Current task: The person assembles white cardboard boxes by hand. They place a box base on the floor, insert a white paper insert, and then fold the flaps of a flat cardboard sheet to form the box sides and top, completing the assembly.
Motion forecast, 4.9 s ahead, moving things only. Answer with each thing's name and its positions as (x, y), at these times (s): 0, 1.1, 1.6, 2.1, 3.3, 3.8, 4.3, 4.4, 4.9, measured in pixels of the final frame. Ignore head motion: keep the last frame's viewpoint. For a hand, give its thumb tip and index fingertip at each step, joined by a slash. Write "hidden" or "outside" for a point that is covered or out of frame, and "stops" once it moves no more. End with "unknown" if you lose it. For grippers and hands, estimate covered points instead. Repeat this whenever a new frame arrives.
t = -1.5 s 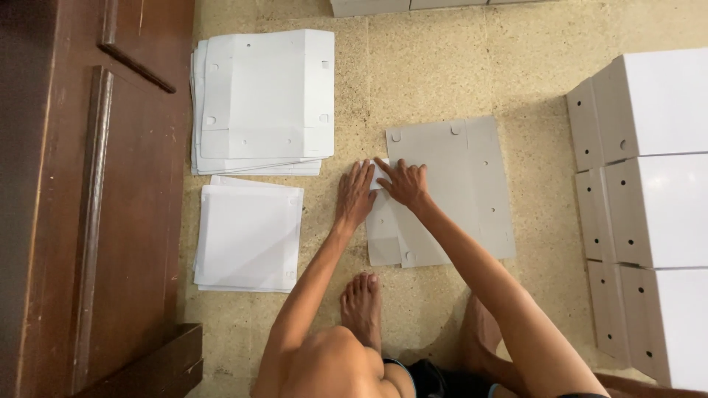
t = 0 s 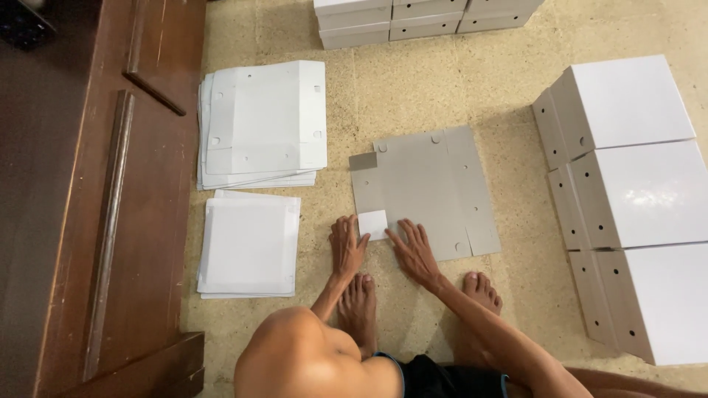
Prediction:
left hand: (368, 235)/(356, 217) (372, 258)/(369, 234) (373, 259)/(370, 234) (374, 258)/(367, 235) (363, 209)/(364, 178) (445, 201)/(453, 189) (447, 248)/(452, 226) (446, 248)/(451, 222) (443, 250)/(460, 221)
right hand: (396, 246)/(386, 228) (378, 252)/(375, 237) (382, 257)/(385, 239) (371, 252)/(367, 241) (522, 238)/(513, 216) (480, 266)/(470, 236) (484, 242)/(476, 230) (482, 228)/(479, 223) (468, 236)/(462, 221)

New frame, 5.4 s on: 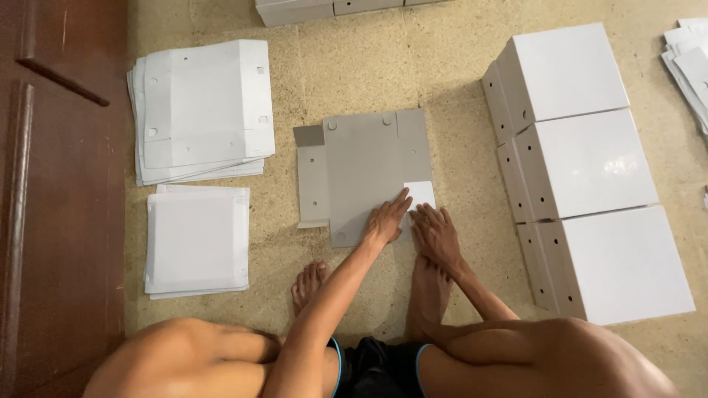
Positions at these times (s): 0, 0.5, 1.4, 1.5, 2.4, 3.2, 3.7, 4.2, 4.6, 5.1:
left hand: (394, 231)/(410, 200) (408, 226)/(414, 205) (389, 218)/(411, 209) (389, 217)/(410, 208) (389, 229)/(411, 211) (393, 229)/(410, 212) (393, 230)/(408, 212) (392, 224)/(402, 201) (399, 167)/(392, 153) (399, 157)/(397, 115)
right hand: (411, 226)/(410, 211) (419, 224)/(418, 210) (414, 227)/(415, 211) (411, 226)/(412, 210) (425, 220)/(423, 211) (426, 216)/(416, 208) (432, 219)/(428, 209) (450, 190)/(448, 181) (427, 140)/(428, 109) (416, 139)/(414, 142)

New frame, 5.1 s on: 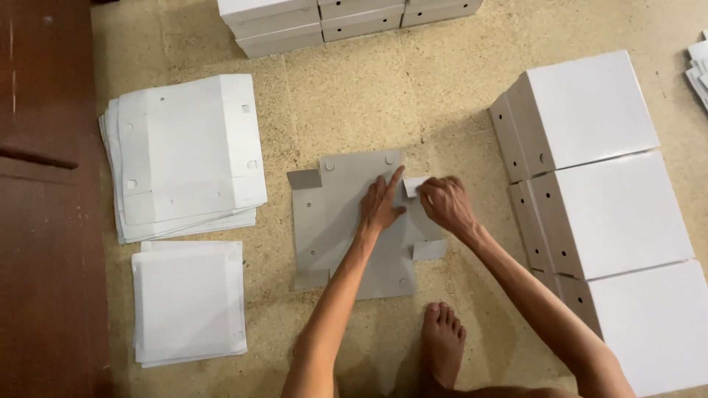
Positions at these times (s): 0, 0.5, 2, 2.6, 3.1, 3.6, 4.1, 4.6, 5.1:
left hand: (404, 211)/(401, 166) (405, 211)/(408, 178) (420, 217)/(408, 179) (421, 217)/(404, 180) (421, 218)/(404, 180) (408, 209)/(403, 181) (419, 221)/(402, 184) (408, 235)/(398, 210) (414, 284)/(405, 258)
right hand: (423, 193)/(420, 195) (414, 201)/(409, 185) (433, 193)/(421, 182) (439, 194)/(433, 180) (425, 194)/(414, 184) (419, 198)/(409, 185) (440, 204)/(436, 189) (448, 250)/(440, 242) (445, 273)/(438, 268)

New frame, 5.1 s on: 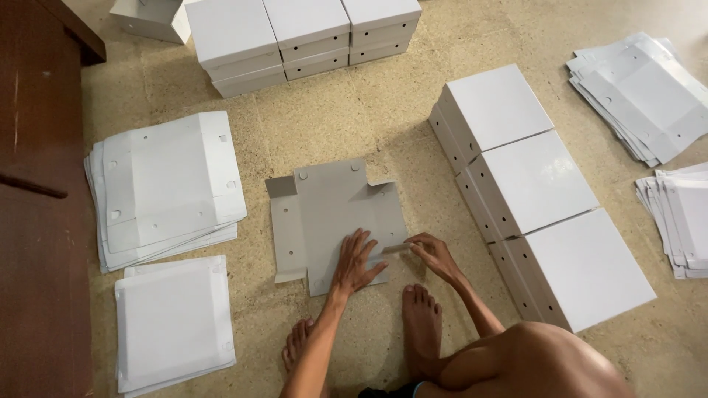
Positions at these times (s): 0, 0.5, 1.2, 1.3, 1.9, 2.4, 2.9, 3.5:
grey cardboard box blank with flaps: (338, 226) (337, 226) (337, 224) (337, 225) (338, 225) (335, 224) (332, 215) (331, 207)
left hand: (387, 263)/(376, 243) (386, 275)/(376, 244) (377, 270)/(372, 243) (379, 270)/(372, 243) (382, 293)/(373, 244) (375, 259)/(369, 241) (364, 245)/(345, 227) (305, 252)/(300, 250)
right hand: (410, 244)/(405, 243) (406, 239)/(402, 247) (388, 208)/(382, 181) (388, 208)/(382, 181) (391, 245)/(389, 228) (389, 241)/(387, 235) (354, 278)/(343, 252) (346, 277)/(339, 243)

